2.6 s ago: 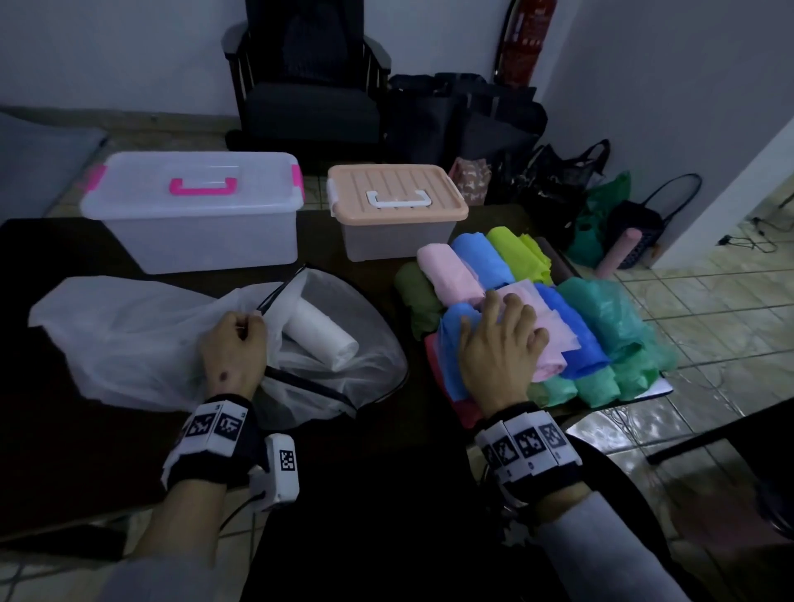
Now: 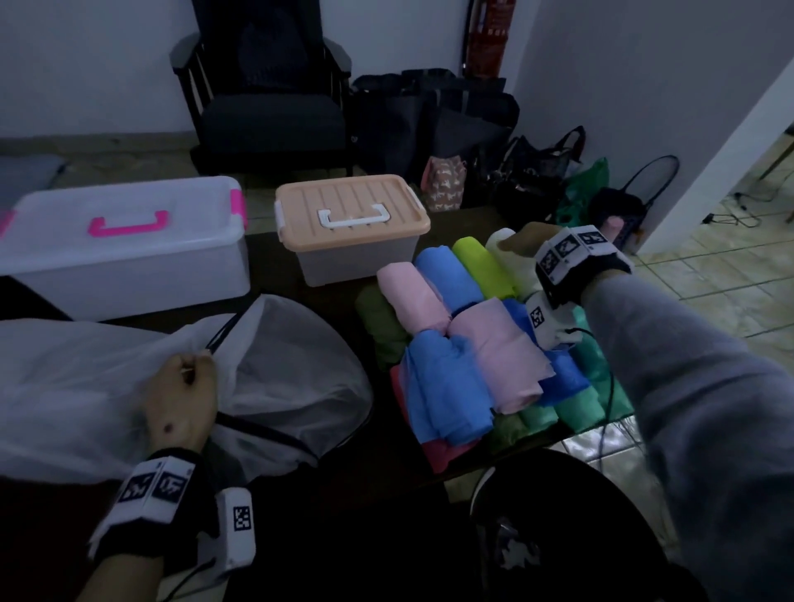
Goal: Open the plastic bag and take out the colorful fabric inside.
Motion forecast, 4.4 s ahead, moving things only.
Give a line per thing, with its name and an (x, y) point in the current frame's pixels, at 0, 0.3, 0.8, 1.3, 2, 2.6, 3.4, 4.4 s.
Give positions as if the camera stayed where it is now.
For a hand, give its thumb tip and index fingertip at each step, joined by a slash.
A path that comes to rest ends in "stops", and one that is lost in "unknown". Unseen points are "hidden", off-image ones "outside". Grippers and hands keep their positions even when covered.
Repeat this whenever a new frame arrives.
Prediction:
translucent white plastic bag: (192, 385) (159, 402) (173, 410) (168, 409) (178, 404) (188, 399) (187, 382) (79, 454)
olive green fabric: hidden hidden (184, 423) (225, 412) (206, 426) (238, 396) (462, 319) (482, 334)
left hand: (201, 350)/(210, 376) (193, 348)/(200, 368) (144, 436)/(124, 423) (114, 376)/(116, 394) (166, 450)/(156, 401) (169, 418)/(173, 412) (298, 467)/(276, 405) outside/(30, 533)
right hand: (504, 244)/(519, 244) (448, 212)/(448, 217) (293, 319)/(288, 361) (292, 349)/(292, 375) (166, 452)/(196, 427) (246, 387)/(223, 395) (456, 367)/(498, 340) (106, 532)/(63, 471)

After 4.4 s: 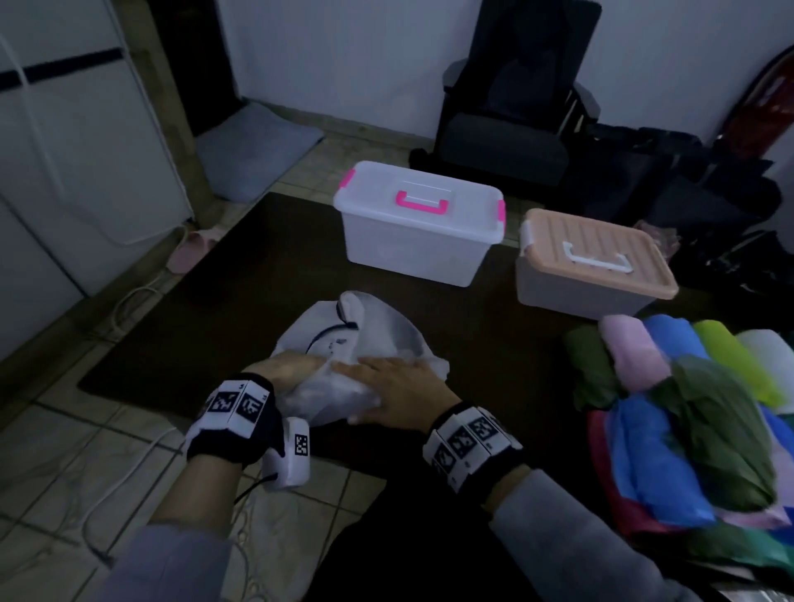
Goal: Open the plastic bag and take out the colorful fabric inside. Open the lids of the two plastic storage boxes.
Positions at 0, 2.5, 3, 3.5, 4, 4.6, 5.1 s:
translucent white plastic bag: (354, 354) (281, 230) (268, 219) (268, 219) (268, 219) (268, 219) (264, 201)
large clear box with pink latches: (417, 238) (432, 280) (429, 293) (429, 300) (430, 302) (427, 293) (428, 287)
clear lid with pink handle: (421, 201) (435, 253) (432, 261) (433, 265) (439, 264) (423, 202) (428, 168)
left hand: (270, 378)/(299, 390) (320, 260)/(280, 225) (356, 213)/(339, 234) (344, 234)/(338, 242) (332, 236)/(342, 242) (328, 249)/(337, 254) (298, 240)/(300, 222)
right hand: (353, 418)/(338, 360) (439, 302)/(417, 252) unknown

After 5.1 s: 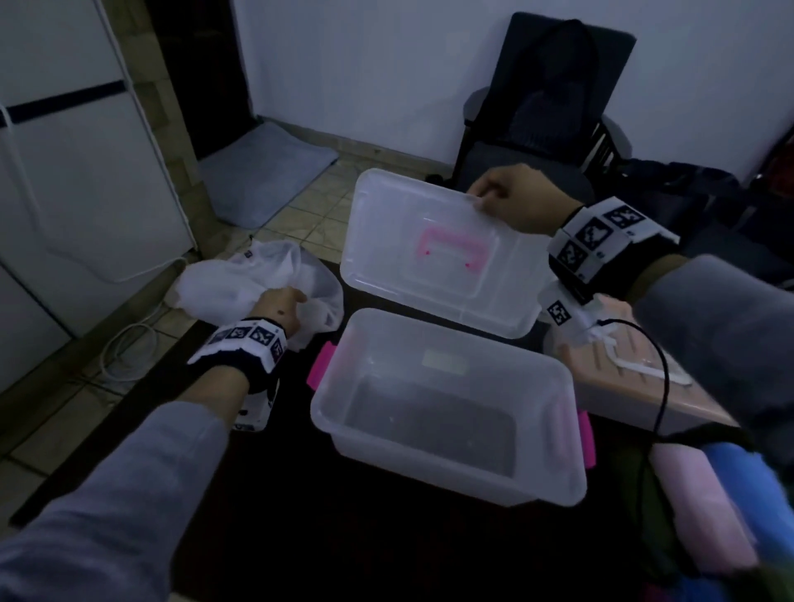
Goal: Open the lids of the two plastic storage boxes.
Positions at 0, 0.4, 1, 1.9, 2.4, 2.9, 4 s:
translucent white plastic bag: (254, 285) (281, 284) stops
clear lid with pink handle: (449, 253) (416, 283) (414, 318) (494, 330) stops
peach lid with white handle: (639, 366) (639, 366) (639, 366) (639, 366) (639, 366) (662, 356) (671, 355)
left hand: (294, 317)/(299, 293) (320, 260)/(335, 292) (336, 316)/(328, 305) (546, 265)/(532, 268) (576, 323)/(552, 314) (563, 326)/(569, 337) (583, 317)/(587, 330)
right hand: (481, 201)/(471, 202) (437, 246)/(434, 248) (473, 252)/(468, 248) (789, 360)/outside unknown

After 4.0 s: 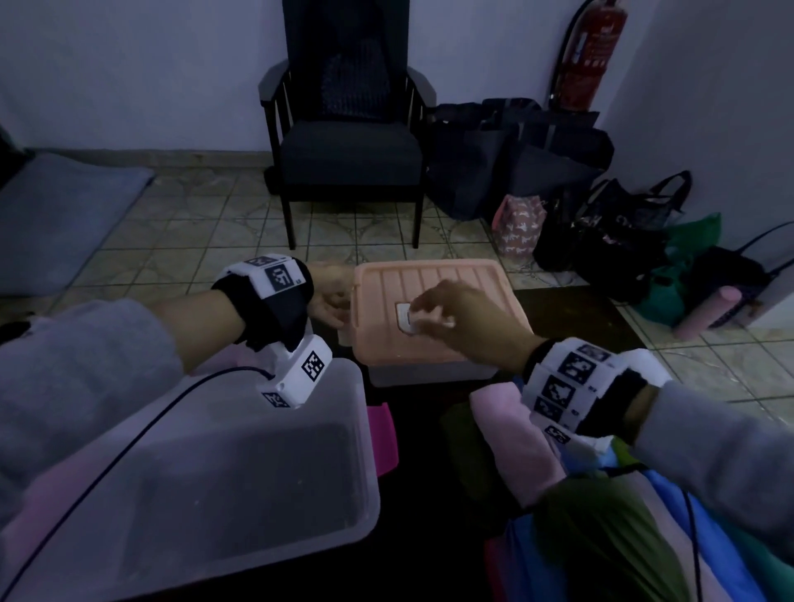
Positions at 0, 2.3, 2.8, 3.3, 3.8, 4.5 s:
large clear box with pink latches: (211, 478) (211, 478) (211, 478) (211, 478) (217, 484) (207, 566)
peach lid with white handle: (437, 310) hidden (559, 331) stops

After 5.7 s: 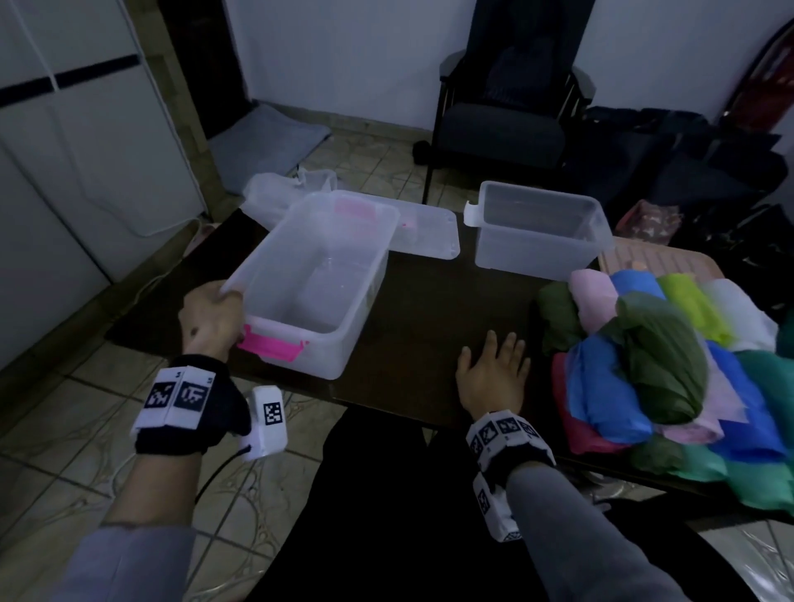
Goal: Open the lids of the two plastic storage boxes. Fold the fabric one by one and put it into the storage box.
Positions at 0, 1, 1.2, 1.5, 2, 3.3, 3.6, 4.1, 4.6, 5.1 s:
olive green fabric: (660, 356) (650, 329) (651, 327) (674, 308) (456, 336) (463, 317) (479, 325) (473, 338) (469, 340) (465, 344)
left hand: (232, 288)/(232, 282) (465, 367)/(439, 329) (463, 364)/(438, 330) (462, 364)/(438, 329) (429, 355)/(422, 321) (460, 325)/(436, 314) (495, 305)/(465, 307) (498, 278)/(503, 278) (481, 345)/(491, 322) (477, 347)/(491, 324)
right hand: (468, 348)/(496, 332) (617, 339)/(686, 339) (628, 344)/(688, 342) (652, 331)/(708, 326) (472, 358)/(467, 316) (474, 367)/(469, 324) (471, 393)/(458, 351) (469, 398)/(451, 360) (460, 401)/(448, 366) (454, 410)/(457, 369)

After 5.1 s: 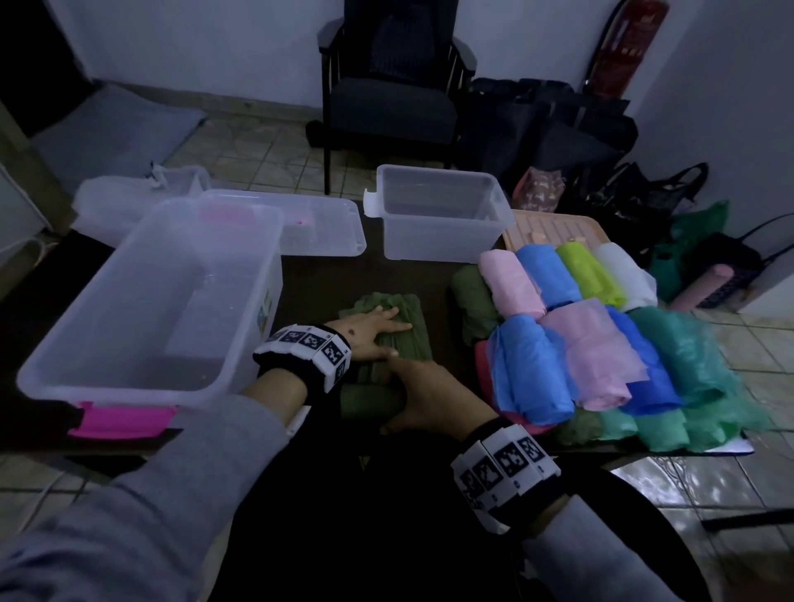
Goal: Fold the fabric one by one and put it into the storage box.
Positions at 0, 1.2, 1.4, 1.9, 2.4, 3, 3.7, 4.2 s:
olive green fabric: (385, 351) (385, 330) (383, 331) (390, 332) (390, 327) (388, 330) (381, 343) (379, 337)
left hand: (398, 352)/(409, 321) (365, 355)/(381, 341) (343, 322)/(329, 336) (379, 330)/(365, 324) (368, 309)/(368, 299) (367, 309)/(373, 303) (363, 373)/(368, 357) (368, 357)/(372, 335)
right hand: (382, 430)/(380, 382) (386, 387)/(383, 335) (392, 378)/(383, 336) (397, 377)/(383, 337) (392, 378)/(383, 334) (385, 381)/(383, 333) (383, 376)/(391, 345) (383, 373)/(377, 331)

